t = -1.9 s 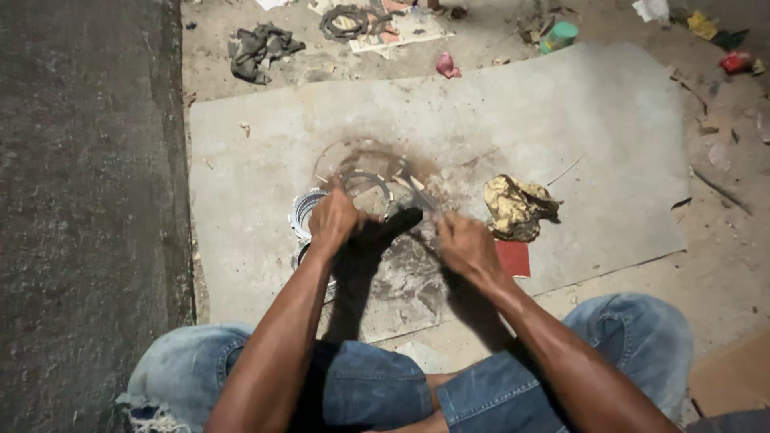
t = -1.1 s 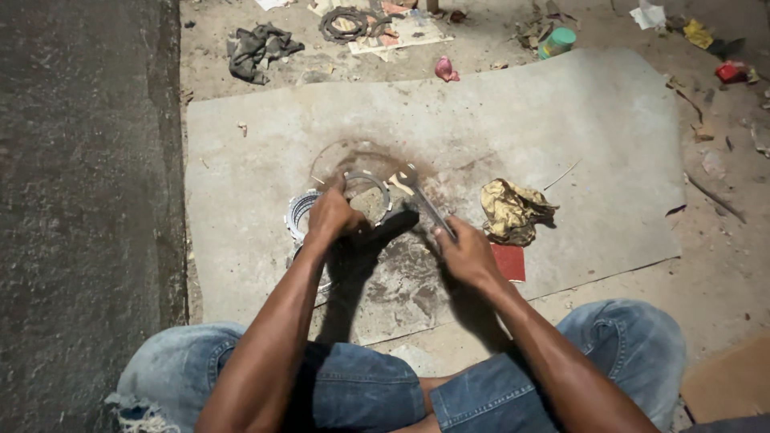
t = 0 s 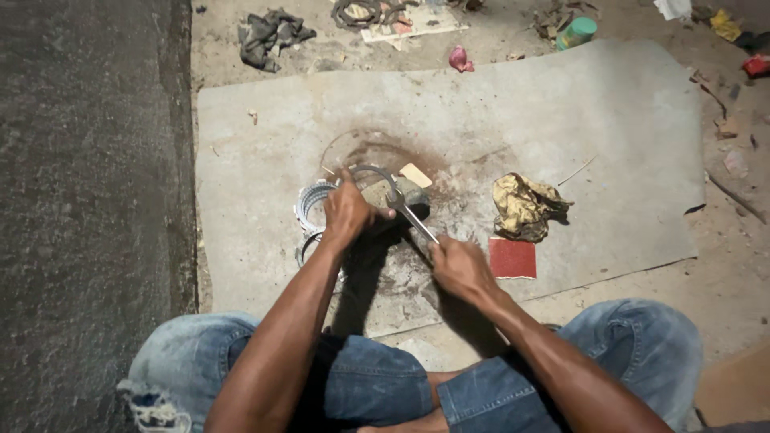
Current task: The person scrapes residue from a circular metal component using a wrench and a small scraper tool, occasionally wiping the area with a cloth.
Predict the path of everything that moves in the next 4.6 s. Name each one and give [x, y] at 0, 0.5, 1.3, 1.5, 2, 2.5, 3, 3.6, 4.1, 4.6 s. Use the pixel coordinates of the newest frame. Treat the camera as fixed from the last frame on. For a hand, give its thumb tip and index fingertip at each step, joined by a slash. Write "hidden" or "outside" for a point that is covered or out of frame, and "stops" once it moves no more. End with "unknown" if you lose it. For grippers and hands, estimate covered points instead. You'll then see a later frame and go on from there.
open-end metal wrench: [417, 221] [457, 179] [468, 180] [430, 208] [464, 180] [424, 217] [453, 190] [431, 196] [417, 220] [448, 201]
right hand: [433, 246]/[435, 256] [463, 211]/[454, 220] [463, 211]/[452, 221] [443, 226]/[446, 239] [460, 211]/[451, 217] [431, 234]/[438, 252] [454, 218]/[451, 232] [439, 218]/[440, 235] [425, 233]/[436, 250] [451, 223]/[445, 240]

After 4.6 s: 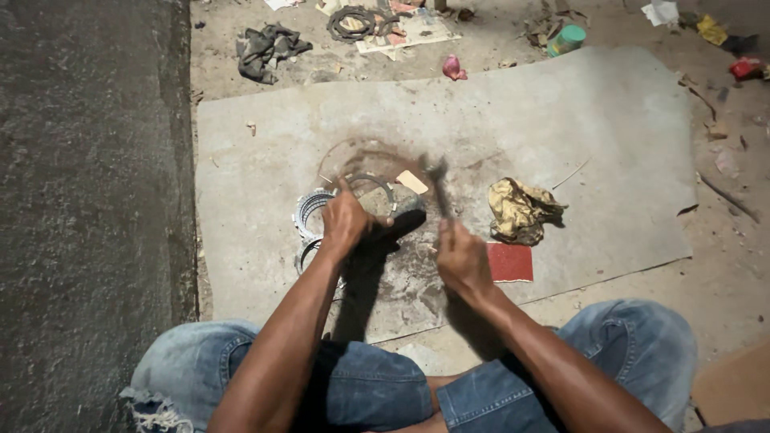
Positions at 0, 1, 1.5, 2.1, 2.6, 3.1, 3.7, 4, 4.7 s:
open-end metal wrench: [443, 203] [420, 223] [432, 198] [426, 210] [417, 224] [437, 204] [436, 203] [427, 222] [504, 175]
left hand: [386, 221]/[330, 177] [389, 220]/[332, 179] [390, 219]/[331, 175] [389, 216]/[329, 173] [390, 218]/[330, 174] [387, 223]/[331, 180] [386, 217]/[335, 173] [371, 219]/[343, 163] [372, 215]/[341, 171]
right hand: [446, 225]/[441, 242] [427, 239]/[437, 256] [439, 216]/[440, 227] [435, 224]/[441, 239] [426, 241]/[435, 257] [440, 219]/[446, 235] [445, 223]/[442, 227] [437, 238]/[439, 238] [484, 199]/[471, 197]

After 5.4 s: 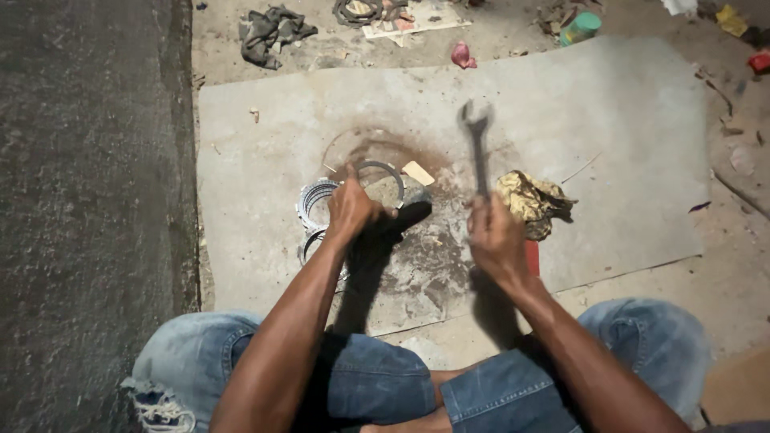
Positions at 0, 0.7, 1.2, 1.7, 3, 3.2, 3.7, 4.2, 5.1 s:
open-end metal wrench: [481, 171] [439, 220] [466, 172] [492, 175] [446, 201] [466, 185] [427, 216] [457, 183] [446, 200]
right hand: [481, 205]/[472, 213] [449, 239]/[455, 256] [474, 205]/[464, 223] [478, 207]/[469, 221] [452, 220]/[456, 236] [459, 213]/[458, 232] [433, 232]/[441, 250] [463, 216]/[455, 224] [443, 220]/[443, 234]

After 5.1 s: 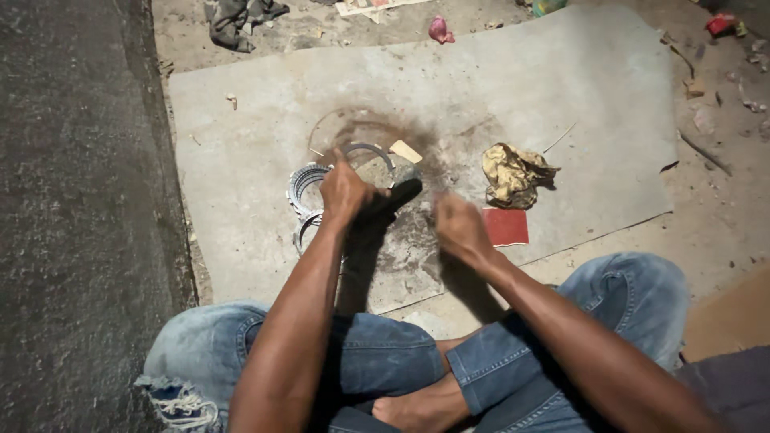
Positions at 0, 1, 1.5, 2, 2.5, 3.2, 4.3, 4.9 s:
open-end metal wrench: [438, 179] [470, 150] [417, 201] [439, 174] [446, 185] [466, 161] [466, 142] [418, 199]
right hand: [437, 198]/[437, 212] [466, 179]/[454, 196] [423, 215]/[437, 231] [452, 196]/[453, 214] [449, 203]/[449, 210] [465, 190]/[457, 187] [467, 173]/[459, 187] [433, 214]/[436, 221]

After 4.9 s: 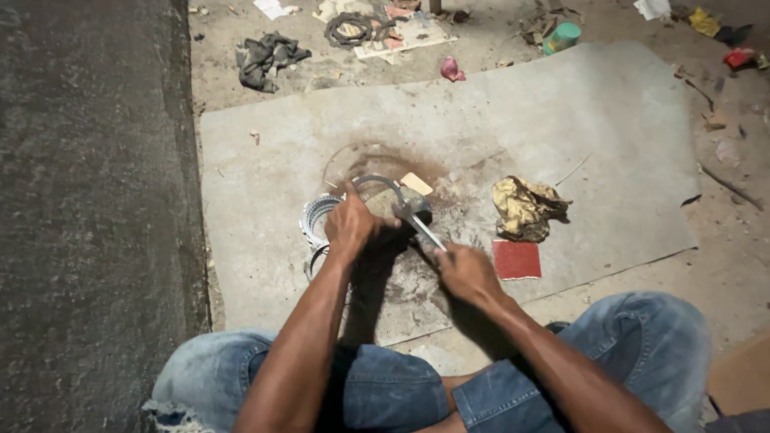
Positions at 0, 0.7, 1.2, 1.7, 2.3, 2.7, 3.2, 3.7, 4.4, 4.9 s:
open-end metal wrench: [425, 230] [425, 229] [447, 204] [425, 226] [439, 214] [423, 229] [436, 210] [437, 216] [425, 228] [439, 215]
right hand: [439, 245]/[442, 252] [432, 245]/[440, 259] [455, 230]/[447, 242] [434, 246]/[442, 264] [444, 242]/[443, 255] [432, 248]/[438, 259] [447, 231]/[444, 243] [447, 232]/[448, 248] [438, 244]/[444, 259] [449, 232]/[451, 247]

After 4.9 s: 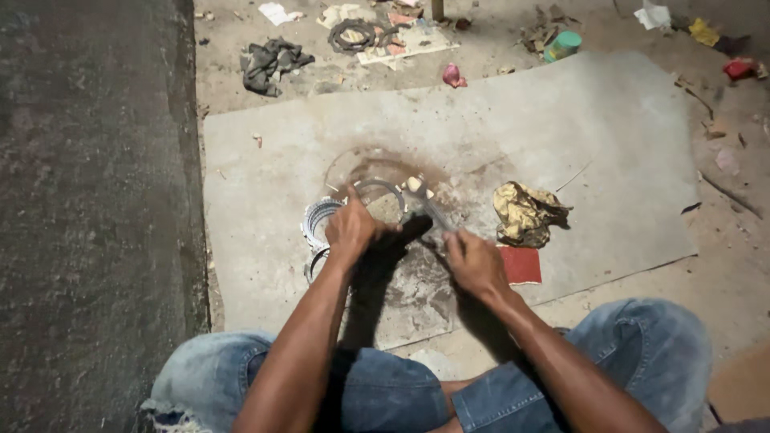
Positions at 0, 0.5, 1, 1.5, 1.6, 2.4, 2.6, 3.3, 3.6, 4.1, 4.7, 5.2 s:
open-end metal wrench: [439, 218] [446, 217] [427, 238] [470, 194] [430, 228] [437, 222] [470, 184] [448, 202] [447, 195] [459, 201] [453, 193] [428, 233]
right hand: [450, 235]/[452, 250] [450, 241]/[450, 252] [437, 260]/[439, 252] [471, 225]/[460, 227] [442, 250]/[441, 260] [449, 237]/[451, 248] [470, 216]/[462, 225] [455, 230]/[450, 242] [462, 222]/[456, 235] [457, 228]/[454, 243] [457, 216]/[450, 233] [436, 248]/[448, 259]

